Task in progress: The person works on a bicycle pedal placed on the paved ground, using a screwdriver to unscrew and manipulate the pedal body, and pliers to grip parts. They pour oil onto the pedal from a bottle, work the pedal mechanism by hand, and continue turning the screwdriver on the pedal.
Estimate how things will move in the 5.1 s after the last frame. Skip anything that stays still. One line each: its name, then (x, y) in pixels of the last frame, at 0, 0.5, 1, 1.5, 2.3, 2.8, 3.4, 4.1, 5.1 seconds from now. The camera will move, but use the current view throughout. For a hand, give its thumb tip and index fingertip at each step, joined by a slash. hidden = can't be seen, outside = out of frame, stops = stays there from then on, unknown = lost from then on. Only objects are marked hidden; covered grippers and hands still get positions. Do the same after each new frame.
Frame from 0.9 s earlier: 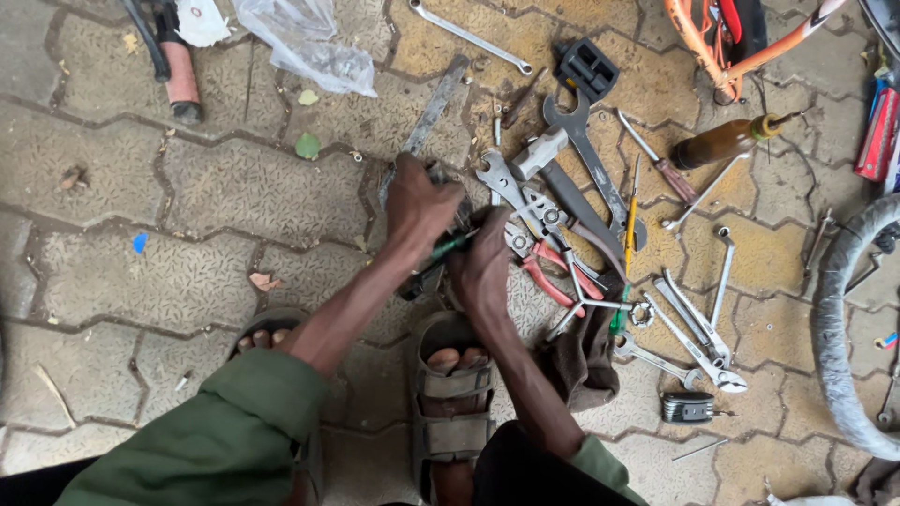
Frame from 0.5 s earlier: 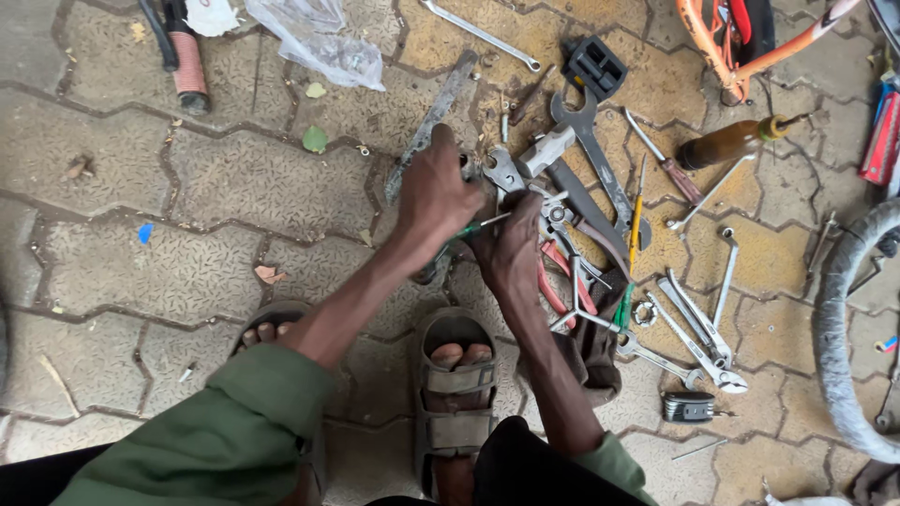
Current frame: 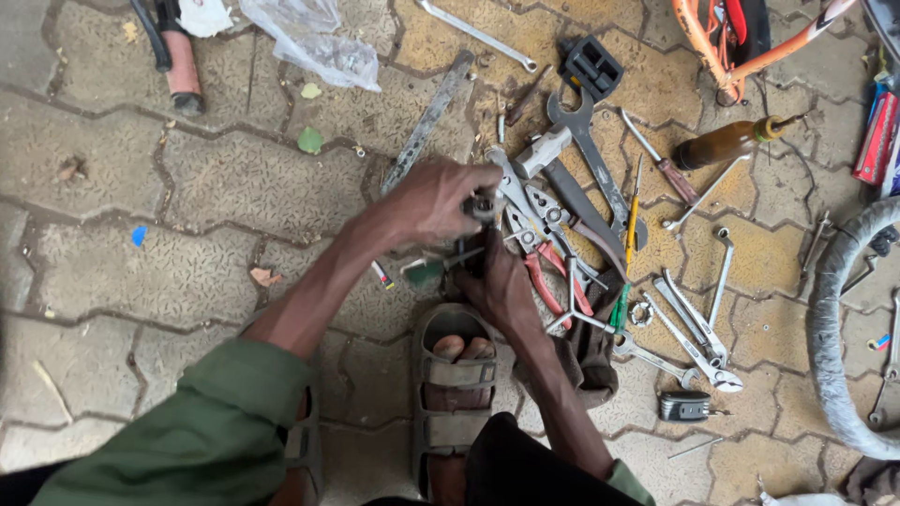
green-handled screwdriver: (447, 263) (518, 253) (635, 244) (614, 253) (601, 228) (595, 200) (606, 222) (597, 227) (622, 207)
worn dark metal bicycle pedal: (480, 209) (484, 213) (490, 217) stops
left hand: (471, 227)/(481, 196) (483, 227)/(476, 200) (488, 227)/(480, 204) (495, 233)/(482, 207) (499, 231)/(482, 204) (497, 232)/(483, 206) (496, 226)/(484, 204) (495, 232)/(482, 209) (500, 233)/(484, 206)
right hand: (461, 270)/(477, 249) (521, 261)/(511, 258) (587, 225)/(558, 209) (552, 228)/(556, 218) (535, 209)/(534, 208) (535, 212)/(527, 209) (537, 220)/(537, 213) (535, 223)/(538, 217) (554, 201)/(556, 204)

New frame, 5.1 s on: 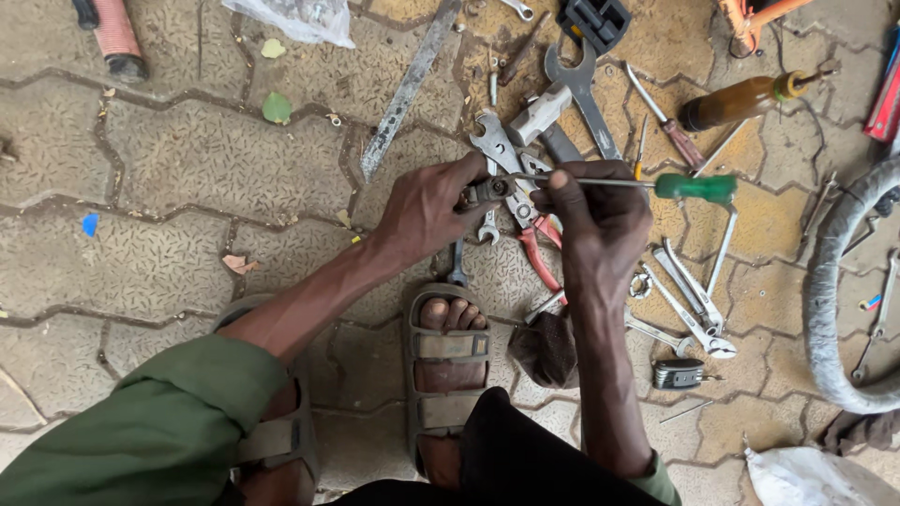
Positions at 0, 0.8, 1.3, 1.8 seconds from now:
green-handled screwdriver: (630, 183) (591, 201) (581, 193) (620, 213)
right hand: (554, 176)/(556, 179) (521, 189)/(526, 190) (527, 191)/(525, 190) (547, 195)/(551, 194)

